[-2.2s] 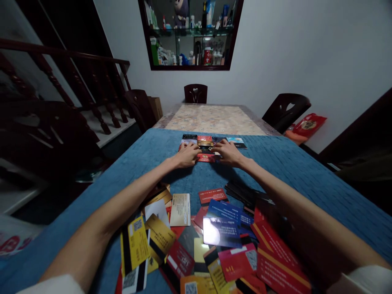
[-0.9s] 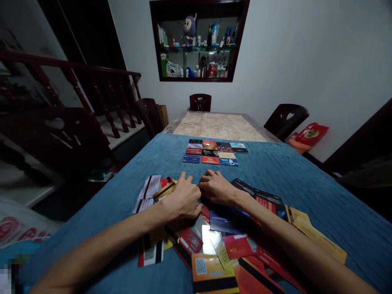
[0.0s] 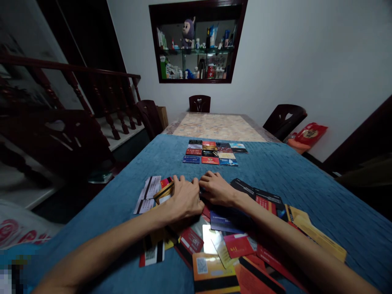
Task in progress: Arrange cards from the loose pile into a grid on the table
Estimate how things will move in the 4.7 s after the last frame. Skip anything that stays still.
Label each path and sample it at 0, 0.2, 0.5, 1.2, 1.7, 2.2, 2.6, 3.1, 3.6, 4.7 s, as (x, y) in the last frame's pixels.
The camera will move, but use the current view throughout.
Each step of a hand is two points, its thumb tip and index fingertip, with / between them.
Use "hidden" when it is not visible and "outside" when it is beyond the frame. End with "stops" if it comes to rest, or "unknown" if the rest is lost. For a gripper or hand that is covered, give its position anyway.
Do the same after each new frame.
black VIP card: hidden hidden hidden (198, 180) (199, 179) (198, 179) (199, 175) (200, 173) (205, 169) (211, 152)
left hand: (200, 200)/(194, 188) (200, 197)/(194, 185) (200, 193)/(195, 183) (185, 177)/(193, 178) (187, 177)/(195, 176) (188, 178)/(196, 175) (188, 173)/(194, 171) (190, 171)/(195, 168) (194, 174)/(200, 163) (205, 155)/(208, 152)
right hand: (201, 195)/(199, 190) (202, 194)/(197, 189) (201, 188)/(197, 188) (206, 177)/(202, 175) (208, 177)/(204, 174) (209, 179)/(204, 173) (207, 179)/(203, 169) (209, 176)/(204, 166) (211, 176)/(208, 163) (217, 157)/(214, 151)

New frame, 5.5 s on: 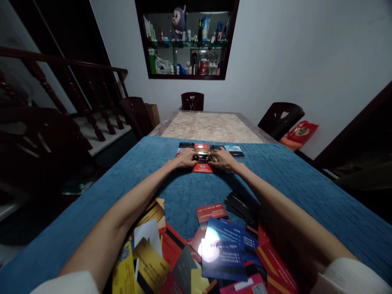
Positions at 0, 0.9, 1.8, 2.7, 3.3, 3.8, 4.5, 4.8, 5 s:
red card with light text: (211, 213) (211, 213) (211, 213) (207, 211) (205, 208) (200, 205) (200, 194) stops
left hand: (196, 162)/(199, 160) (197, 164)/(199, 163) (206, 227)/(209, 222) (204, 227)/(201, 218) (195, 223)/(195, 214) (190, 210)/(193, 211) (186, 194)/(197, 193) (188, 194)/(198, 195) (189, 196)/(197, 196)

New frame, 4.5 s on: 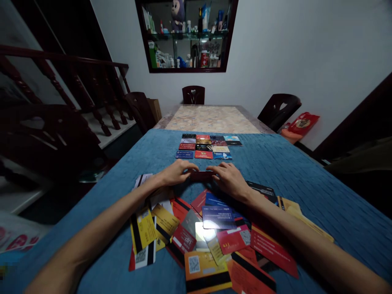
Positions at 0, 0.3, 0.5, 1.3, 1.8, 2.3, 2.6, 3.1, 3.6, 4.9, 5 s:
red card with light text: (202, 174) (202, 175) (203, 175) (202, 171) (198, 166) (191, 154) (188, 148) stops
left hand: (189, 173)/(199, 173) (191, 173)/(200, 174) (192, 174)/(199, 175) (191, 169)/(200, 167) (188, 165)/(197, 162) (183, 160)/(187, 147) (182, 154)/(185, 144) (181, 149)/(183, 144) (180, 149)/(182, 146) stops
right hand: (213, 176)/(206, 171) (213, 175)/(207, 174) (213, 175)/(207, 174) (209, 177)/(206, 166) (207, 169)/(203, 160) (199, 159)/(197, 149) (197, 153)/(194, 145) (194, 147)/(194, 145) (192, 149)/(193, 147) (200, 151)/(198, 147) (203, 153)/(202, 149)

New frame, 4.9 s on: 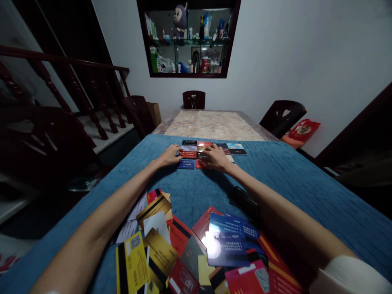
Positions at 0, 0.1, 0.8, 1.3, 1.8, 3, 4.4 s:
black card with white text: (244, 200) (244, 200) (244, 200) (246, 203) (235, 195) (221, 197) (206, 186)
left hand: (182, 157)/(183, 155) (183, 158)/(185, 155) (210, 183)/(215, 177) (231, 204)/(246, 200) (222, 200)/(228, 194) (211, 194)/(214, 198) (192, 184)/(201, 181)
right hand: (201, 161)/(200, 156) (205, 163)/(204, 158) (240, 187)/(238, 185) (249, 201)/(248, 198) (242, 205)/(237, 197) (231, 198)/(225, 194) (217, 195)/(211, 180)

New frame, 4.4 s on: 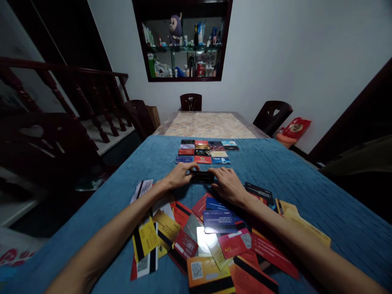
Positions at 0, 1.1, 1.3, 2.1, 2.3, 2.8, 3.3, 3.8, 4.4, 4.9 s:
black card with white text: (203, 176) (207, 171) (205, 169) (191, 147) (190, 143) stops
left hand: (191, 175)/(199, 172) (198, 177)/(206, 162) (196, 176)/(204, 163) (186, 153)/(189, 146) (184, 148)/(189, 142) (184, 142)/(187, 140) (184, 143)/(186, 141) (183, 144)/(187, 143) (182, 143)/(184, 142) (176, 150)/(177, 151)
right hand: (213, 183)/(207, 171) (212, 177)/(212, 164) (210, 178)/(209, 164) (200, 153)/(194, 145) (198, 149)/(192, 143) (195, 142)/(191, 139) (194, 142)/(191, 140) (195, 143)/(190, 141) (196, 142)/(192, 140) (192, 153)/(189, 152)

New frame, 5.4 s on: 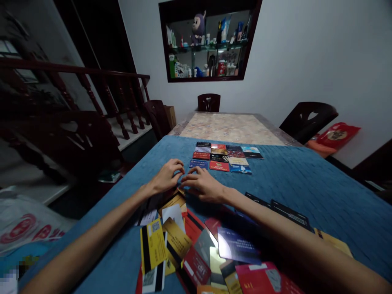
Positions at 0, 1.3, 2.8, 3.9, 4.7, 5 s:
gold card with black stripe: (173, 201) (188, 196) (193, 196) (202, 192) (202, 188) (205, 186)
left hand: (181, 173)/(185, 176) (191, 204)/(192, 195) (190, 204)/(196, 183) (188, 197)/(197, 182) (190, 196)/(196, 181) (194, 194)/(199, 180)
right hand: (189, 191)/(179, 189) (200, 207)/(191, 196) (203, 200)/(196, 186) (217, 191)/(208, 190) (212, 196)/(207, 181) (217, 195)/(211, 180)

